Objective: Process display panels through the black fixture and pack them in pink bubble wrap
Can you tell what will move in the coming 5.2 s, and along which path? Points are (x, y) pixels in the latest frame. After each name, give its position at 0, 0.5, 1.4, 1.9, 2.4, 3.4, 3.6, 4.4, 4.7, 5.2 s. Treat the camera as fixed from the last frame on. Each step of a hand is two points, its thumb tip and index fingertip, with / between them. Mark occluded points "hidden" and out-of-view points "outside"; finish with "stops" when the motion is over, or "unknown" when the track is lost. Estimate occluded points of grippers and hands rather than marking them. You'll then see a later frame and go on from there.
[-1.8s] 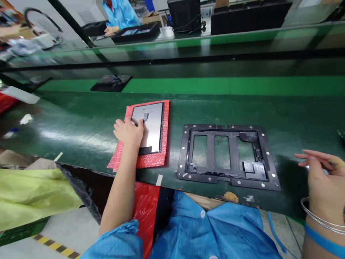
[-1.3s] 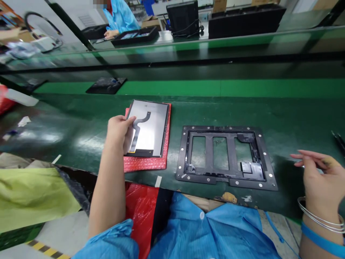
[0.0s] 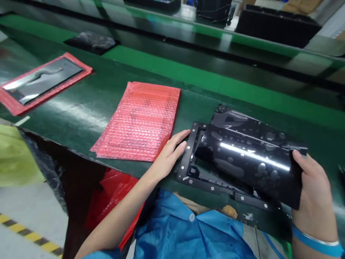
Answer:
display panel with black front and silver back: (252, 155) (217, 164) (219, 162) (218, 163) (233, 160) (264, 163) (288, 160) (240, 126) (241, 125) (273, 93)
left hand: (187, 143)/(191, 132) (199, 160)/(198, 134) (199, 161)/(204, 145) (200, 162)/(204, 145) (229, 182)/(233, 161) (239, 140)/(235, 132) (241, 134)/(242, 128) (188, 105)/(187, 114) (187, 104)/(186, 114) (217, 125)/(204, 125)
right hand: (288, 151)/(291, 150) (270, 158)/(273, 155) (264, 157)/(272, 154) (266, 154)/(272, 155) (271, 139)/(279, 154) (271, 137)/(276, 144) (280, 133)/(280, 153) (281, 142)/(267, 147) (274, 141)/(265, 146) (279, 125)/(272, 131)

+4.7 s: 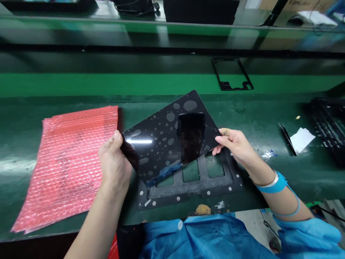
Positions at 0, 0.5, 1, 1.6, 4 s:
display panel with black front and silver back: (171, 138) (142, 120) (135, 75) (128, 77) (128, 77)
thin black plastic frame: (232, 74) (232, 74) (232, 74) (197, 67) (188, 176)
left hand: (120, 128)/(121, 142) (152, 145)/(145, 146) (108, 135)/(122, 126) (123, 138)/(133, 135) (27, 231)/(1, 232)
right hand: (212, 137)/(214, 140) (215, 119)/(218, 122) (178, 79)/(179, 84) (204, 87)/(208, 76) (225, 152)/(221, 151)

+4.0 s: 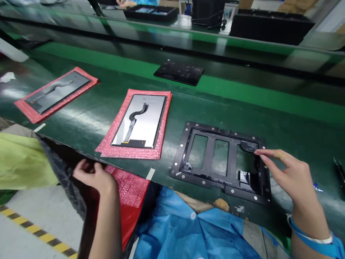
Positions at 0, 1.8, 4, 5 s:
display panel with black front and silver back: (140, 121) (263, 134) (228, 159) (221, 154)
left hand: (103, 152)/(92, 146) (196, 146)/(201, 119) (192, 156)/(197, 144) (247, 182)/(251, 167)
right hand: (263, 157)/(256, 155) (279, 159)/(273, 151) unknown

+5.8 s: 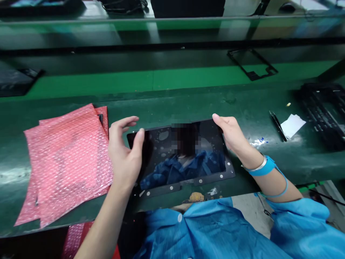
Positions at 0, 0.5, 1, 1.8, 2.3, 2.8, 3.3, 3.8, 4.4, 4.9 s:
display panel with black front and silver back: (179, 153) (161, 130) (165, 124) (129, 80) (88, 98) stops
display panel with black front and silver back: hidden hidden hidden hidden hidden hidden hidden (79, 148) (79, 148) (78, 159)
pink bubble wrap sheets: (71, 162) (71, 162) (71, 162) (71, 162) (71, 162) (71, 162) (66, 167) (35, 201) outside outside
thin black plastic frame: (252, 64) (252, 64) (252, 64) (252, 64) (215, 62) (193, 64) (183, 155) (185, 158) stops
right hand: (212, 113)/(224, 129) (205, 121)/(205, 129) (206, 122)/(211, 128) (186, 84)/(192, 86) (210, 77)/(217, 71) (206, 84)/(208, 70) (224, 169)/(212, 163) (211, 164)/(204, 154) (215, 135)/(215, 132) (217, 131)/(216, 130)

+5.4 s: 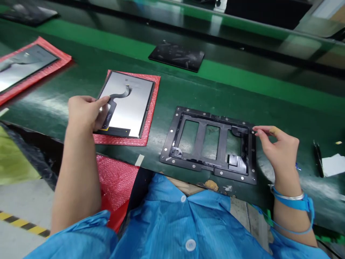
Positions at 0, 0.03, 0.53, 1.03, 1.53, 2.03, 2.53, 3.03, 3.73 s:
display panel with black front and silver back: (124, 105) (123, 104) (156, 99) (262, 119) (232, 141) (224, 146) (224, 145) stops
left hand: (109, 99)/(98, 104) (106, 99)/(95, 104) (148, 107)/(139, 93) (197, 120)/(199, 95) (174, 134)/(175, 115) (181, 146)/(179, 119) (181, 145)/(182, 122) (182, 145)/(186, 130) (183, 146)/(187, 131)
right hand: (260, 130)/(253, 131) (260, 130)/(253, 131) (238, 145)/(244, 122) (268, 144)/(252, 117) (254, 137)/(258, 134) (244, 143)/(249, 135) (243, 140)/(249, 137) (240, 142)/(248, 137) (239, 139)/(247, 137)

